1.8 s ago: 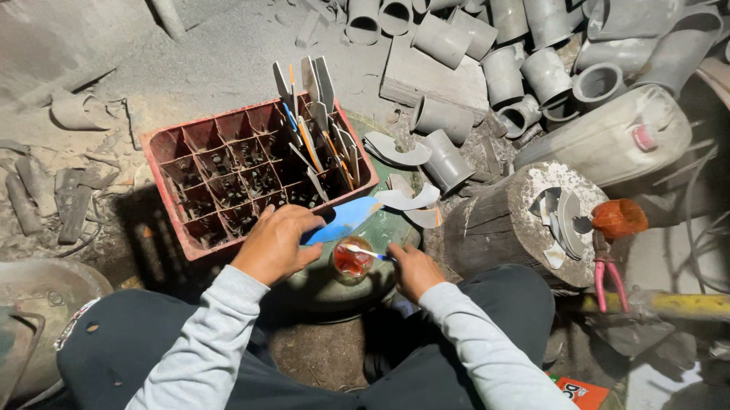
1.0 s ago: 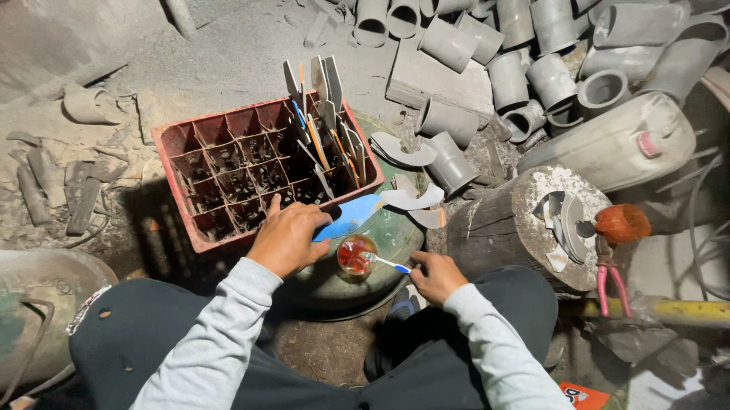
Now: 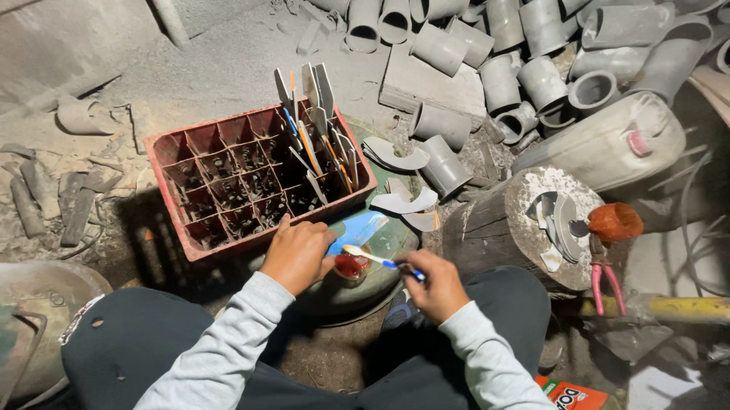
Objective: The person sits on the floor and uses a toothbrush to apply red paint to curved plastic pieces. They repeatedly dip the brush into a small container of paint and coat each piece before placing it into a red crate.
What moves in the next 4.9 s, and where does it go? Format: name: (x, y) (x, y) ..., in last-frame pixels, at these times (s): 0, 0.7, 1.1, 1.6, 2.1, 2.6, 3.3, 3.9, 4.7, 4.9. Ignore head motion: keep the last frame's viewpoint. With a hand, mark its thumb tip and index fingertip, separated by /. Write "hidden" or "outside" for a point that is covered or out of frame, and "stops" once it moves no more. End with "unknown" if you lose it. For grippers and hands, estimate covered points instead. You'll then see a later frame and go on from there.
blue and white toothbrush: (386, 263) (409, 242) (394, 253) (440, 241) (409, 262) (382, 262) (408, 291) (396, 255) (441, 236) (406, 253)
blue curved plastic piece: (351, 233) (357, 246) (359, 248) (363, 244) (329, 211) (336, 218) (336, 224) (357, 241) stops
left hand: (334, 262)/(332, 241) (339, 266)/(347, 244) (342, 265)/(349, 242) (341, 270)/(349, 246) (313, 240)/(311, 223) (320, 246)/(318, 227) (320, 250)/(317, 234) (337, 266)/(343, 248) stops
right hand: (413, 271)/(405, 257) (425, 258)/(417, 242) (422, 264)/(414, 248) (453, 252)/(450, 239) (428, 272)/(422, 255) (395, 269)/(392, 257) (425, 296)/(420, 283) (422, 265)/(415, 250) (456, 246)/(454, 232) (432, 266)/(424, 250)

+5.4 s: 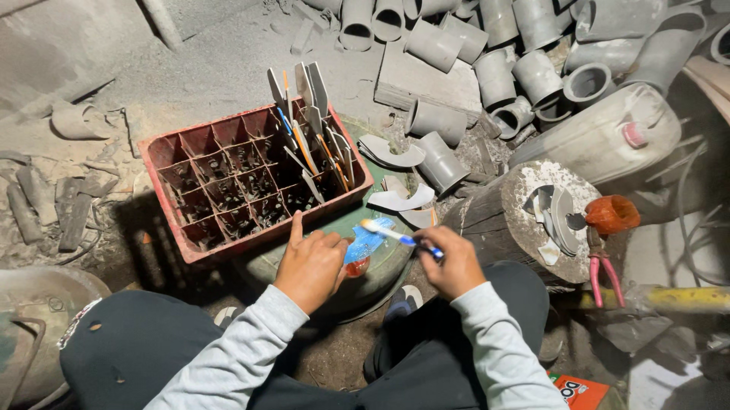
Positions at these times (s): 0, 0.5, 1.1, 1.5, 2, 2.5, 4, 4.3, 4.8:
blue and white toothbrush: (404, 239) (432, 234) (411, 240) (423, 237) (371, 258) (396, 273) (418, 220) (435, 212) (436, 227)
blue curved plastic piece: (359, 244) (359, 239) (352, 241) (354, 246) (324, 211) (321, 219) (359, 250) stops
left hand: (342, 268)/(346, 245) (339, 266)/(340, 247) (339, 267)/(340, 247) (339, 271)/(344, 243) (312, 240)/(324, 232) (310, 241)/(324, 238) (342, 259)/(363, 264) (338, 260)/(363, 262) (334, 257)/(362, 260)
right hand: (423, 252)/(417, 237) (446, 247)/(445, 232) (431, 254)/(429, 243) (439, 248)/(435, 236) (382, 261)/(375, 253) (408, 278)/(408, 268) (425, 241)/(419, 225) (446, 226)/(443, 212) (446, 245)/(441, 232)

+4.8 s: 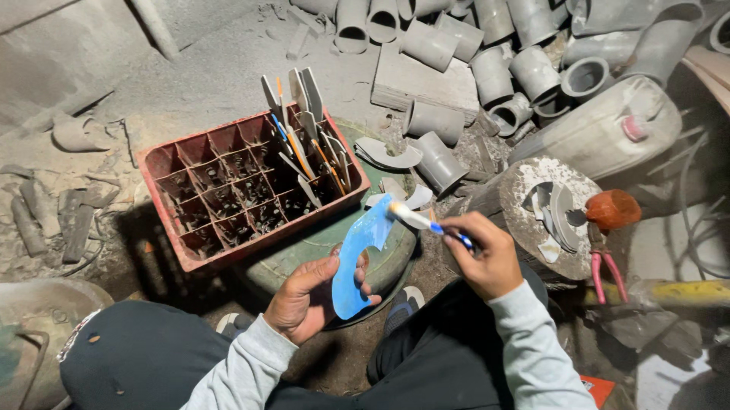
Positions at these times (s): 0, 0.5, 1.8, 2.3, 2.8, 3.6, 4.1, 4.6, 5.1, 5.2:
blue and white toothbrush: (433, 227) (411, 244) (446, 218) (425, 247) (408, 258) (416, 230) (416, 231) (430, 196) (406, 145) (402, 143)
blue curved plastic piece: (352, 251) (353, 252) (361, 257) (352, 250) (358, 255) (364, 261) (357, 261) (320, 168) (356, 194) (353, 197)
left hand: (332, 259)/(360, 261) (334, 260)/(362, 261) (338, 270)/(368, 274) (332, 261)/(362, 261) (336, 263)/(362, 264) (345, 277)/(369, 279) (337, 279)/(364, 282) (315, 212)/(312, 185) (345, 237)/(344, 211) (340, 232)/(339, 206)
right hand: (444, 244)/(438, 231) (430, 257)/(423, 242) (463, 230)/(459, 215) (447, 265)/(439, 249) (436, 261)/(425, 247) (430, 243)/(426, 229) (436, 243)/(434, 231) (430, 216)/(429, 203) (368, 184)/(364, 161) (368, 186)/(368, 162)

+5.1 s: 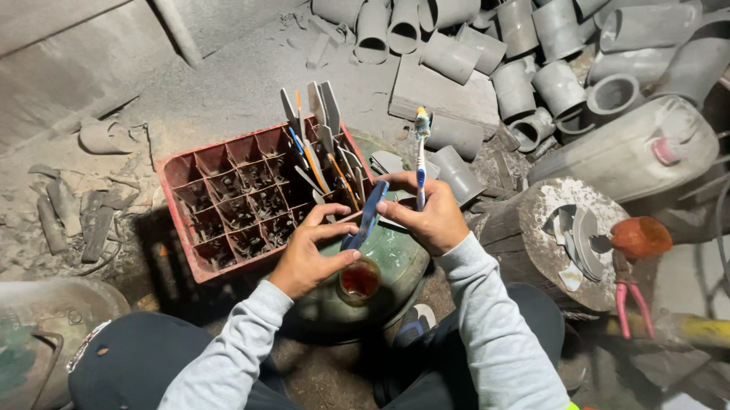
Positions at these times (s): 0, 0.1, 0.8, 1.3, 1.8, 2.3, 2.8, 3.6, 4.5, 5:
blue and white toothbrush: (421, 169) (417, 166) (413, 148) (415, 214) (358, 274) (393, 194) (347, 190) (358, 204) (222, 258) (236, 254)
blue curved plastic piece: (368, 215) (365, 218) (370, 216) (342, 292) (326, 276) (345, 191) (307, 171) (316, 203) stops
left hand: (356, 258)/(356, 232) (351, 253)/(351, 227) (355, 257)/(353, 221) (361, 279)/(357, 265) (325, 232)/(332, 231) (302, 217)/(283, 191) (299, 220)/(296, 198) (306, 231)/(298, 210) (244, 229)/(278, 219) (220, 220)/(256, 217)
right hand: (381, 207)/(379, 182) (381, 209)/(382, 183) (383, 190)/(384, 183) (388, 245)/(392, 234) (340, 303)/(356, 268) (356, 229)/(372, 206) (322, 209)/(335, 197) (337, 220)/(351, 215) (549, 312)/(556, 298) (497, 327)/(491, 313)

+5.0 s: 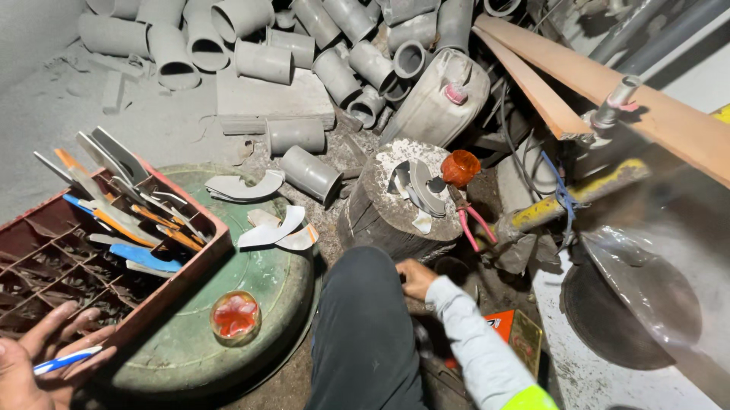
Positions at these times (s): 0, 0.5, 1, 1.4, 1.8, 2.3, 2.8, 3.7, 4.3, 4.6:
blue and white toothbrush: (48, 366) outside (136, 332) (219, 277) (302, 219) (305, 211) (291, 214) (328, 178) (298, 201) (264, 228)
white curved plastic piece: (275, 232) (275, 232) (275, 232) (275, 232) (274, 231) (277, 232) (268, 234) (295, 220) (295, 258) (270, 311)
left hand: outside/(68, 310) outside/(53, 301) (152, 301)/(176, 263) (154, 320)/(171, 298) (228, 333)/(216, 365) (205, 327)/(252, 316) (323, 323)/(358, 324) (278, 233)/(277, 226) (270, 304)/(256, 270) (191, 334)/(228, 320)
right hand: (390, 290)/(382, 280) (413, 183)/(410, 195) (208, 321)/(193, 313) (210, 315)/(208, 317) (273, 227)/(291, 260) (281, 219)/(278, 239) (270, 222)/(269, 243) (312, 196)/(302, 203) (294, 226)/(294, 234) (263, 260)/(260, 266)

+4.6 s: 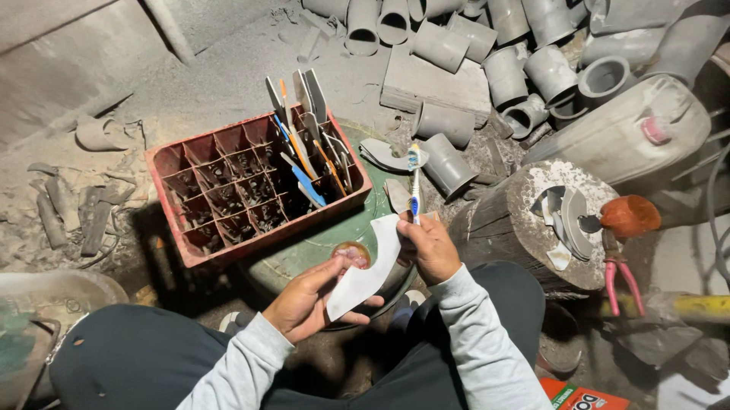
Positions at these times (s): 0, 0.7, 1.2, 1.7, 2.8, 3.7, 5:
blue and white toothbrush: (415, 197) (368, 263) (385, 272) (404, 285) (431, 233) (415, 253) (446, 217)
white curved plastic piece: (375, 272) (310, 232) (317, 228) (322, 230) (372, 269) (361, 262) (372, 278)
left hand: (335, 259)/(363, 261) (283, 231)/(302, 226) (291, 233)/(309, 223) (296, 236)/(314, 226) (332, 263)/(358, 261) (324, 258)/(350, 256) (330, 270)/(357, 270)
right hand: (403, 224)/(397, 228) (387, 280)/(382, 262) (398, 277)/(399, 266) (416, 284)/(417, 278) (447, 244)/(442, 236) (431, 260)/(425, 251) (463, 228)/(460, 221)

